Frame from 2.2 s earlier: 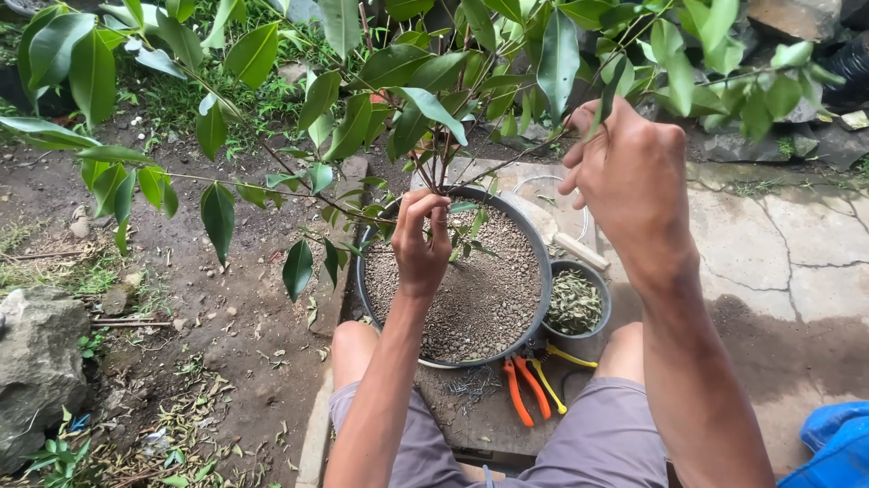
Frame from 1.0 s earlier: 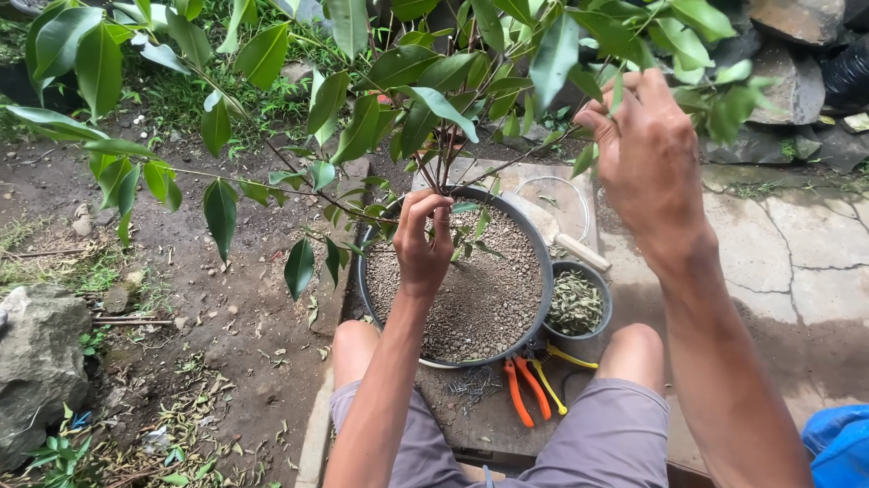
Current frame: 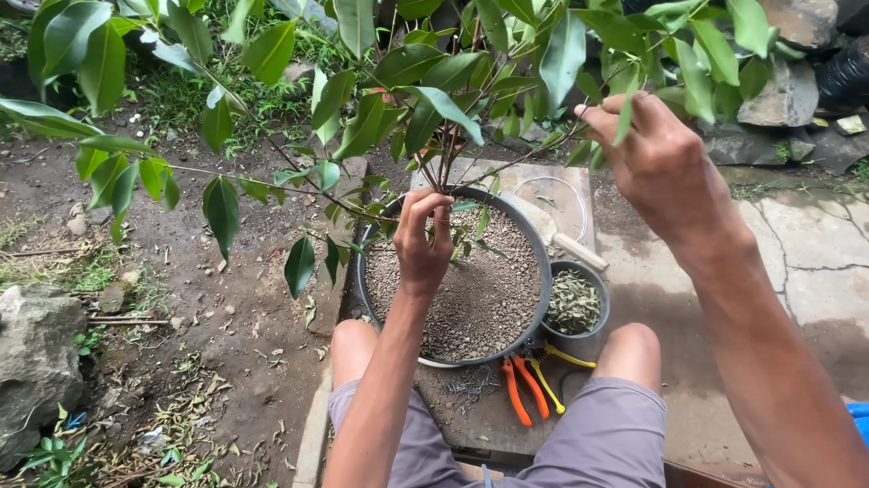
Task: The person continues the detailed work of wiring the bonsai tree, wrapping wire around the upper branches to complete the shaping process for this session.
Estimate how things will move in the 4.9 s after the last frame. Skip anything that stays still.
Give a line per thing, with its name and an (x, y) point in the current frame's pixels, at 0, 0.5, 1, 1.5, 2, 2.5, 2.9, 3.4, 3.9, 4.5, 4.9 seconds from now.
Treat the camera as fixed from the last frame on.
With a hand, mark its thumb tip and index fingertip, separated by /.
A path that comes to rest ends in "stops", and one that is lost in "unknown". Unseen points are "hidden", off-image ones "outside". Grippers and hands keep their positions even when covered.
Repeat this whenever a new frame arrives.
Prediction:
right hand: (597, 132)/(594, 105) (606, 128)/(606, 111) (611, 96)/(683, 73) (628, 94)/(622, 98) (632, 113)/(654, 137) (633, 139)/(609, 137) (614, 160)/(616, 158) (639, 133)/(617, 137) (623, 128)/(609, 145) (608, 105)/(630, 94) (627, 116)/(638, 121)

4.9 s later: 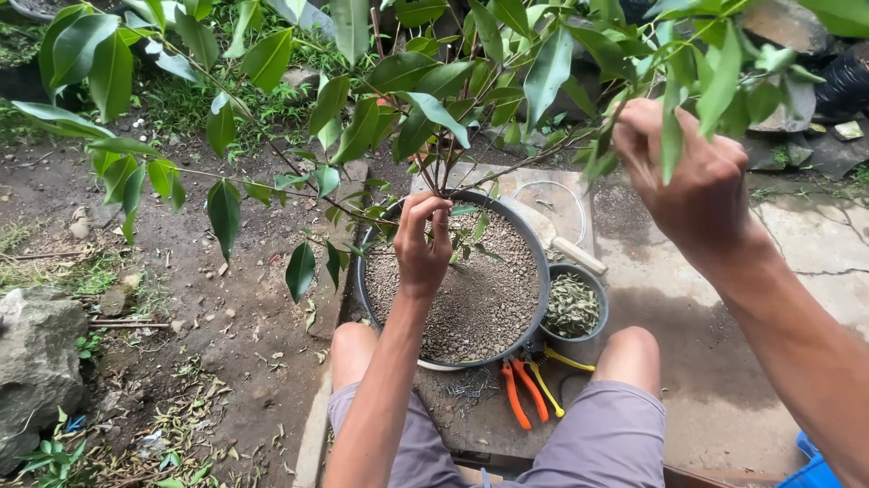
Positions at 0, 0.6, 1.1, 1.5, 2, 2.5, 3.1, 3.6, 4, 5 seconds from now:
left hand: (443, 207)/(443, 202) (443, 208)/(443, 202) (441, 208)/(442, 200) (442, 208)/(442, 201) (442, 208)/(440, 202) (440, 209)/(440, 202) (441, 211)/(438, 203) (441, 208)/(426, 195) (440, 210)/(420, 196) (404, 395)/(454, 391)
right hand: (625, 120)/(636, 124) (610, 116)/(612, 101) (615, 134)/(638, 121) (655, 109)/(628, 128) (646, 119)/(622, 106) (620, 124)/(652, 105) (595, 109)/(641, 95) (478, 256)/(477, 246) (476, 240)/(469, 232) (487, 324)/(479, 317)

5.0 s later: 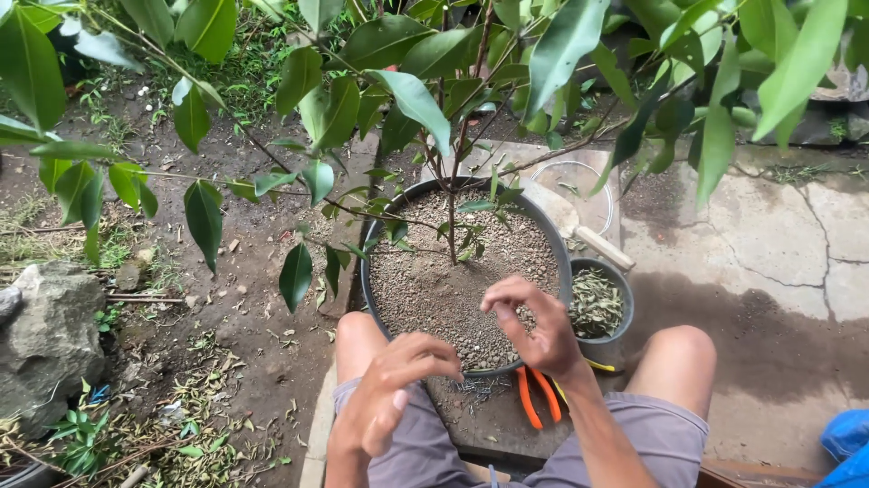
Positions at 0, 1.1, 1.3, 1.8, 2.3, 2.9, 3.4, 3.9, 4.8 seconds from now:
left hand: (402, 393)/(458, 383) (461, 383)/(463, 368) (459, 379)/(462, 375) (480, 391)/(470, 363) (467, 384)/(472, 370) (463, 379)/(471, 358) (466, 376)/(469, 363) (456, 370)/(458, 355) (463, 373)/(462, 363)
right hand: (497, 310)/(488, 303) (445, 319)/(433, 307) (458, 300)/(447, 285) (551, 326)/(546, 325) (484, 376)/(486, 360) (491, 378)/(497, 358) (487, 368)/(486, 363) stops

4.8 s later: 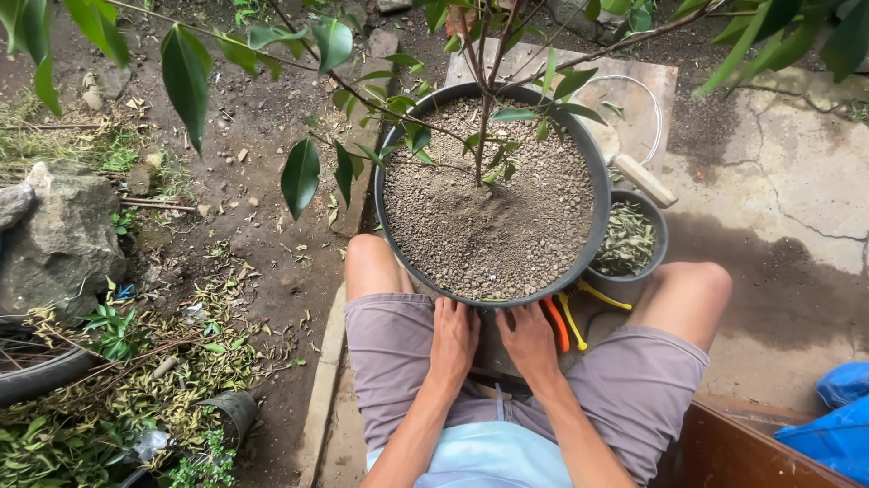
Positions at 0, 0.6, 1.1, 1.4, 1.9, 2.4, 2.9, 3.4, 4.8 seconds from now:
left hand: (473, 312)/(473, 302) (480, 312)/(471, 291) (481, 310)/(476, 305) (484, 307)/(479, 304) (483, 308)/(479, 307) (477, 302)/(476, 303) (476, 298)/(476, 296) (488, 303)/(486, 296) (486, 311)/(488, 301)
right hand: (500, 312)/(503, 303) (498, 308)/(503, 311) (490, 309)/(493, 300) (496, 308)/(497, 299) (487, 318)/(493, 302) (493, 308)/(493, 309) (500, 305)/(503, 302) (498, 303)/(498, 309) (517, 302)/(509, 303)

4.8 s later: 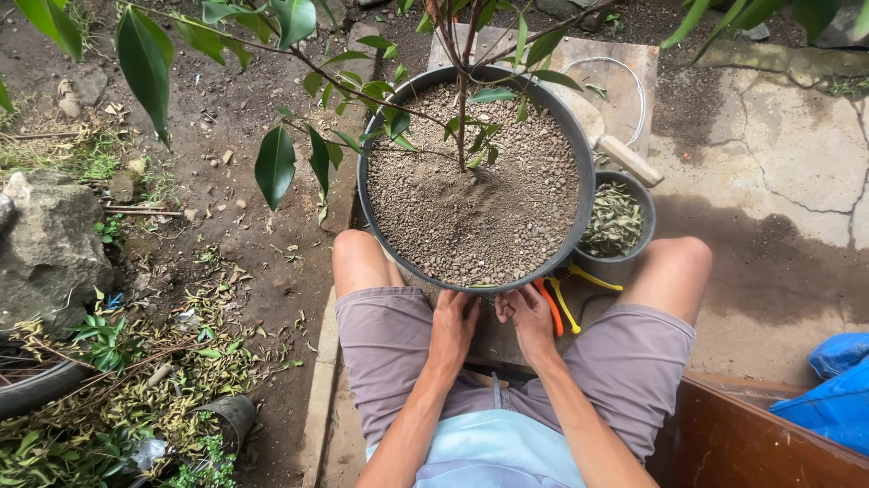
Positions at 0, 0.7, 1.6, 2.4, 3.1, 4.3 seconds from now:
short piece of bonsai wire: hidden (501, 266) (486, 223) (485, 229) (481, 231) (471, 207)
left hand: (478, 302)/(479, 291) (495, 282)/(487, 266) (484, 230)/(479, 228) (484, 230)/(474, 239) (485, 228)/(471, 242) (465, 201)/(468, 214)
right hand: (507, 291)/(500, 292) (528, 280)/(498, 252) (489, 231)/(488, 226) (488, 233)/(490, 224) (485, 240)/(481, 232) (476, 218)/(485, 226)

